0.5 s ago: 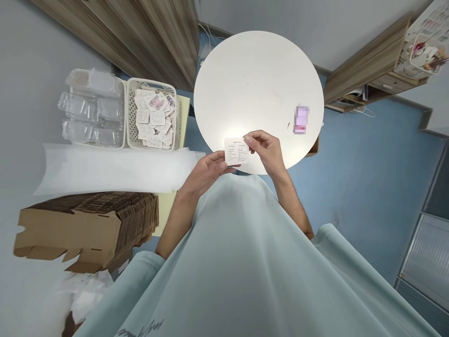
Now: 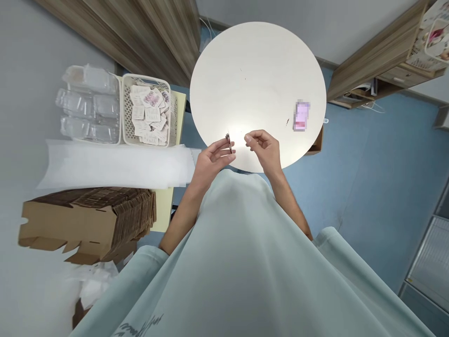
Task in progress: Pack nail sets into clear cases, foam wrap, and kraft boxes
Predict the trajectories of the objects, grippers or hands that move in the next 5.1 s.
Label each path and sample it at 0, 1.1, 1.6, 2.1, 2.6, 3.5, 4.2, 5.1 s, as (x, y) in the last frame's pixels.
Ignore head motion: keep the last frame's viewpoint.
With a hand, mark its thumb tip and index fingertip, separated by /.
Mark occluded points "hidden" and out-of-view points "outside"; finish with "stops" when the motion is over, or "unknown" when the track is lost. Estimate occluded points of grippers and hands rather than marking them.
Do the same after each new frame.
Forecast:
white card of red press-on nails: (237, 143) (223, 145) (222, 144) hidden hidden (222, 144) stops
small clear hinged plastic case: hidden hidden hidden hidden (74, 113) (179, 142) (241, 148) (232, 158)
left hand: (237, 155)/(232, 139) (214, 147)/(215, 145) (183, 147)/(184, 142) (100, 125)/(90, 119) (93, 110)/(57, 96) (186, 155)/(177, 122) (247, 158)/(239, 131) (234, 168)/(236, 146)
right hand: (242, 135)/(243, 138) (230, 146)/(229, 145) (219, 143)/(220, 143) (148, 126)/(156, 126) (131, 128)/(142, 128) (181, 154)/(179, 137) (243, 161)/(243, 142) (233, 173)/(230, 151)

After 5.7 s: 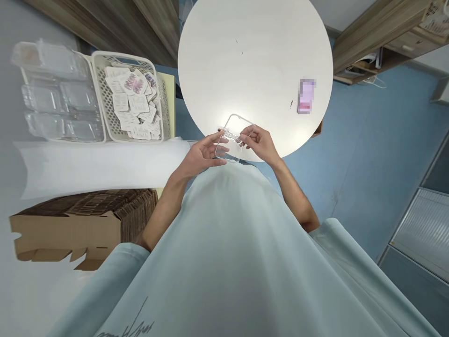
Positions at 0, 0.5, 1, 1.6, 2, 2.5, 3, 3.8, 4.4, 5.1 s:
white card of red press-on nails: (223, 134) (223, 134) (223, 134) (223, 131) (229, 135) (241, 128) (229, 143) (228, 149) (229, 156) (225, 153)
small clear hinged plastic case: (232, 139) (227, 139) (204, 140) (193, 149) (197, 146) (221, 137) (228, 137) (227, 139) (229, 146) (224, 150)
left hand: (228, 163)/(226, 133) (226, 146)/(223, 126) (203, 143)/(197, 129) (188, 154)/(182, 142) (192, 150)/(188, 138) (217, 139)/(215, 128) (219, 138)/(220, 127) (218, 140)/(218, 128) (218, 146)/(221, 135) (211, 136)/(220, 136)
right hand: (238, 134)/(243, 137) (227, 130)/(234, 135) (225, 129)/(230, 126) (225, 134)/(227, 128) (232, 135)/(234, 132) (243, 131)/(247, 127) (231, 142)/(233, 134) (230, 148)/(230, 142) (238, 118)/(238, 127) (235, 150)/(232, 143)

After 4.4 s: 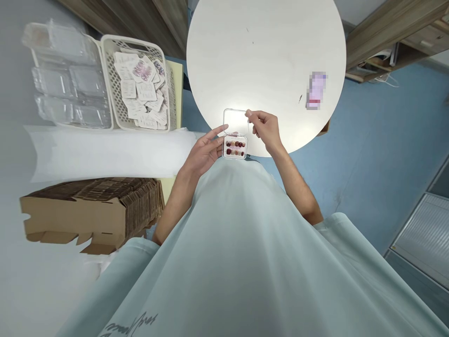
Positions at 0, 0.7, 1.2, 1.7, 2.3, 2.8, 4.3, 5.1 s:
white card of red press-on nails: (235, 148) (232, 143) (231, 136) (232, 136) (234, 133) (226, 130) (224, 127) (224, 127)
small clear hinged plastic case: (236, 138) (231, 140) (231, 136) (232, 135) (234, 131) (226, 129) (224, 126) (224, 126)
left hand: (226, 136)/(228, 126) (218, 125)/(227, 127) (221, 126)/(224, 122) (220, 126)/(224, 118) (225, 142)/(221, 121) (219, 137)/(215, 121) (177, 155)/(170, 149) (164, 159)/(166, 154)
right hand: (247, 107)/(245, 119) (243, 139)/(240, 133) (239, 148)/(241, 142) (238, 143)/(242, 149) (239, 139)/(244, 145) (227, 134)/(234, 141) (212, 133)/(214, 132) (171, 150)/(175, 150)

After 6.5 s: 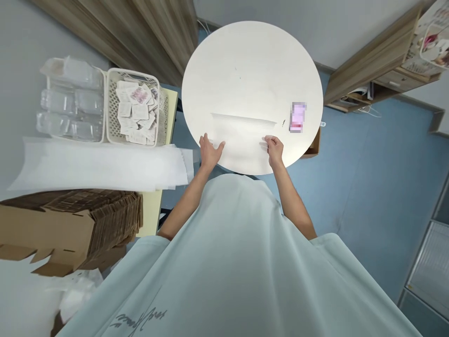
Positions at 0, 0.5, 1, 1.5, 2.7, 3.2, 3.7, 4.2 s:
white card of red press-on nails: (211, 146) (211, 146) (211, 146) (211, 146) (235, 153) (240, 155) (231, 158) (237, 156)
small clear hinged plastic case: (211, 145) (211, 145) (211, 145) (211, 145) (235, 153) (239, 155) (232, 158) (237, 156)
left hand: (223, 142)/(210, 130) (223, 141)/(221, 137) (234, 145)/(233, 137) (240, 163)/(243, 158) (239, 162)/(234, 147) (245, 162)/(240, 149) (229, 151)/(231, 154) (229, 155)/(230, 155)
right hand: (264, 133)/(265, 139) (263, 147)/(266, 150) (260, 151)/(263, 154) (259, 152)/(262, 155) (261, 158)/(262, 158) (253, 158)/(254, 159) (234, 160)/(234, 162) (242, 155)/(243, 155)

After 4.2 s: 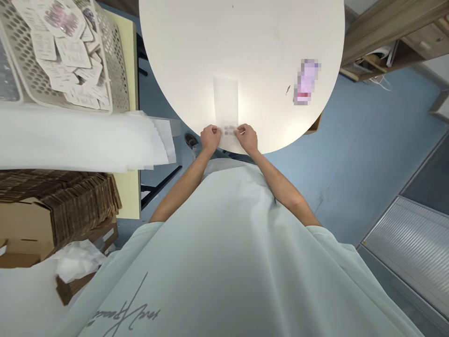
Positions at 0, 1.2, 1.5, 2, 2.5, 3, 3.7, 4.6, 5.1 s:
white foam wrap sheet: (227, 112) (227, 112) (226, 113) (225, 113) (222, 108) (221, 109) (227, 122) (225, 120) (226, 125)
left hand: (219, 129)/(220, 130) (237, 138)/(237, 128) (233, 144)/(235, 129) (229, 139)/(233, 127) (224, 126)/(221, 127) (221, 121)/(214, 121) (236, 140)/(232, 128) (226, 124)/(220, 124) (223, 129)/(218, 126)
right hand: (234, 130)/(235, 130) (233, 128)/(235, 129) (231, 129)/(236, 131) (239, 136)/(233, 126) (233, 121)/(232, 122) (230, 116)/(232, 114) (231, 141)/(228, 129) (233, 118)/(229, 109) (229, 133)/(233, 131)

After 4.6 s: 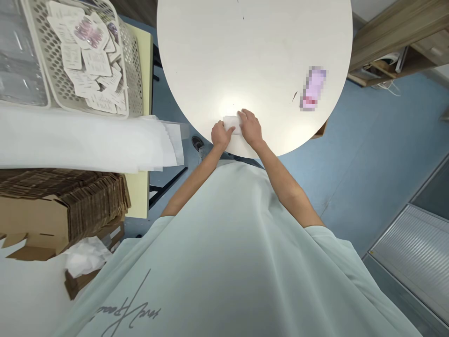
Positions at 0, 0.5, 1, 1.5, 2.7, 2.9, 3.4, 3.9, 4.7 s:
white foam wrap sheet: (232, 124) (233, 130) (195, 109) (194, 111) stops
flat kraft box blank: (27, 227) (27, 227) (27, 227) (27, 227) (27, 227) (27, 227) (27, 227) outside outside
left hand: (233, 128)/(227, 128) (230, 134)/(225, 130) (192, 116)/(187, 110) (193, 116)/(191, 109) (80, 205)/(83, 197) (69, 217)/(62, 213) (63, 219)/(75, 212) (67, 219)/(81, 210) outside
right hand: (240, 122)/(236, 114) (236, 137)/(240, 135) (199, 118)/(203, 118) (209, 128)/(209, 126) (152, 167)/(162, 160) (114, 190)/(128, 180) (78, 224)/(78, 212) (94, 217)/(89, 205) (53, 237)/(54, 221)

